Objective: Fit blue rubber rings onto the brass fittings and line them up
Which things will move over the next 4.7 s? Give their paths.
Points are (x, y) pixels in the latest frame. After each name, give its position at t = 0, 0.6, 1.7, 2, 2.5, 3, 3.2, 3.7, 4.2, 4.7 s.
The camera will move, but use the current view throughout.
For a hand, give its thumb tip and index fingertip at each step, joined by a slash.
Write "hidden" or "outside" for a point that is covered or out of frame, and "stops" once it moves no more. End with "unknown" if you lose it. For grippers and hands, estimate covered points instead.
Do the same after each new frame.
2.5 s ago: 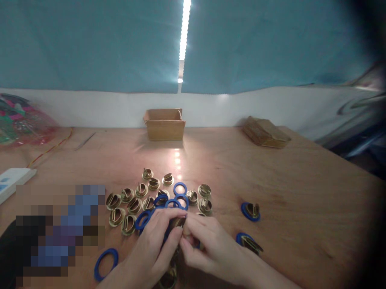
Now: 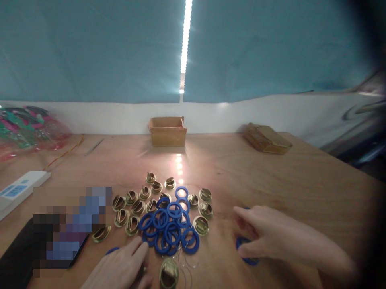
brass fitting: hidden (243, 245) (199, 216) (182, 233) (176, 227) (180, 231) (180, 231) (179, 226) (180, 230) (179, 230)
blue rubber ring: (246, 250) (243, 249) (192, 215) (173, 229) (173, 220) (177, 224) (177, 224) (175, 221) (176, 224) (177, 224)
right hand: (247, 245)/(251, 237) (245, 255)/(236, 234) (202, 207)/(202, 211) (189, 225)/(184, 224) (188, 242)/(182, 220) (189, 237)/(184, 218) (189, 237)/(184, 221) (189, 230)/(183, 218) (192, 231)/(182, 223) (190, 229)/(183, 223)

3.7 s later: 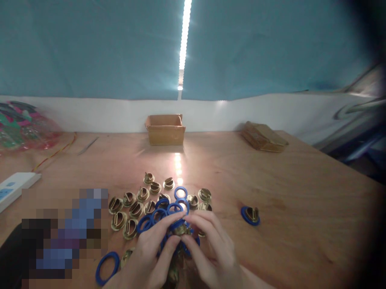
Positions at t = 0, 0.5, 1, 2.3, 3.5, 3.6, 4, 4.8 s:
brass fitting: (181, 230) (182, 234) (182, 234) (179, 218) (181, 220) (181, 212) (178, 213) (176, 217)
left hand: (174, 237)/(186, 216) (174, 235)/(188, 218) (174, 236)/(187, 218) (168, 225)/(171, 222) (169, 234)/(173, 229) (171, 233)/(175, 227) (169, 229)/(174, 219) (172, 227)/(174, 207)
right hand: (191, 233)/(186, 221) (193, 234)/(184, 226) (192, 232)/(185, 226) (184, 231)/(184, 219) (186, 235)/(190, 232) (191, 226)/(190, 224) (193, 240)/(185, 222) (196, 238)/(178, 233)

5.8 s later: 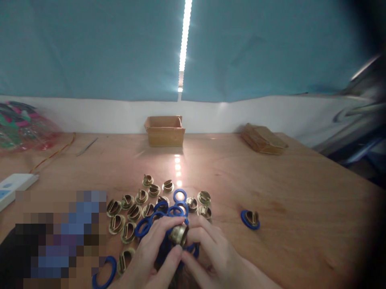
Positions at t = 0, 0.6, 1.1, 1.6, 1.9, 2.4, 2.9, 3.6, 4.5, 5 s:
brass fitting: (179, 234) (179, 234) (178, 233) (178, 237) (179, 237) (176, 238) (174, 228) (178, 242) (179, 246) (178, 245)
left hand: (177, 246)/(184, 220) (175, 245)/(184, 220) (176, 245)/(184, 221) (179, 246)/(189, 229) (179, 246)/(188, 228) (170, 233)/(183, 223) (175, 234)/(179, 220) (175, 249)/(183, 231) (176, 249)/(188, 233) (170, 247)/(183, 231)
right hand: (186, 250)/(185, 249) (183, 249)/(188, 254) (186, 246)/(191, 259) (188, 251)/(196, 263) (187, 249)/(194, 263) (191, 251)/(202, 264) outside (192, 281)/(202, 287) (182, 245)/(190, 252) (184, 258)/(190, 253)

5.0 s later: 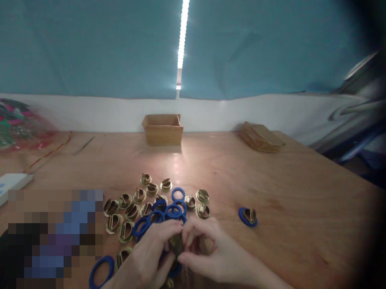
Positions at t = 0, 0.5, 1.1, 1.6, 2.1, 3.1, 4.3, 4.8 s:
brass fitting: (176, 243) (174, 243) (182, 239) (216, 190) (219, 203) (215, 200) stops
brass fitting: (250, 215) (250, 215) (250, 215) hidden hidden hidden (177, 235) (178, 234)
blue rubber ring: (247, 218) (247, 218) (247, 218) hidden hidden (243, 217) (175, 228) (176, 226)
left hand: (168, 246)/(181, 229) (171, 248)/(183, 228) (176, 248)/(183, 224) (169, 239)/(181, 238) (170, 242)/(182, 240) (174, 244)/(184, 242) (182, 244)/(185, 228) (181, 249)/(182, 222)
right hand: (182, 257)/(187, 251) (181, 248)/(178, 256) (190, 232)/(186, 238) (219, 184)/(222, 193) (221, 194)/(223, 200) (247, 208)/(245, 210) (192, 250)/(183, 243) (189, 235)/(183, 222)

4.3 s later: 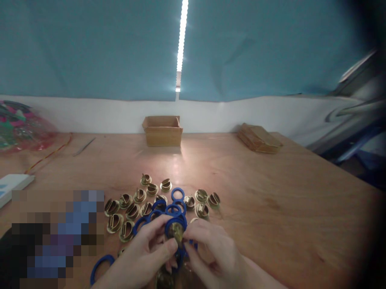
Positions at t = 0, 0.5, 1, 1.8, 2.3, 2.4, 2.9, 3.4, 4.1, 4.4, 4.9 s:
brass fitting: (176, 232) (177, 231) (178, 233) (176, 233) (173, 229) (173, 228) (177, 234) (179, 231) (177, 223) (173, 220) (177, 224)
blue rubber ring: (175, 226) (176, 224) (177, 226) (175, 224) (173, 220) (173, 220) (178, 225) (180, 227) (176, 228) (172, 227) (173, 235)
left hand: (181, 241)/(185, 227) (181, 247)/(182, 221) (179, 250)/(183, 222) (177, 249)/(183, 223) (176, 242)/(182, 220) (177, 241)/(183, 220) (178, 246)/(187, 220) (176, 246)/(188, 222) (175, 240)/(180, 217) (169, 238)/(172, 212) (166, 229)/(175, 210)
right hand: (191, 248)/(182, 240) (188, 233)/(182, 220) (189, 234)/(183, 223) (190, 233)/(184, 224) (186, 232)/(179, 218) (186, 231)/(179, 218) (191, 227)/(184, 227) (192, 229)/(185, 231) (189, 234)/(182, 238) (189, 235)/(179, 234) (189, 230)/(182, 218)

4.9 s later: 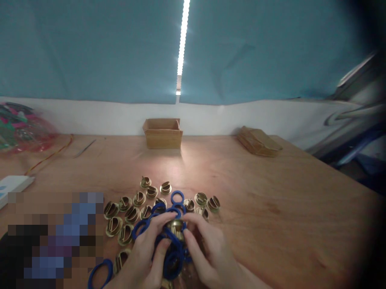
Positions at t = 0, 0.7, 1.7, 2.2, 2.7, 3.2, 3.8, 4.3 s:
brass fitting: (177, 229) (181, 225) (176, 232) (179, 239) (181, 243) (176, 238) (170, 238) (171, 231)
left hand: (166, 234)/(175, 214) (165, 230)/(170, 229) (171, 241)/(178, 220) (174, 248)/(183, 227) (175, 255)/(185, 235) (171, 242)/(180, 228) (168, 244)/(175, 227) (170, 238)/(173, 221)
right hand: (189, 234)/(182, 222) (183, 232)/(189, 238) (179, 250)/(188, 258) (187, 252)/(198, 266) (189, 258)/(203, 267) (191, 242)/(204, 260) outside (182, 259)/(192, 269)

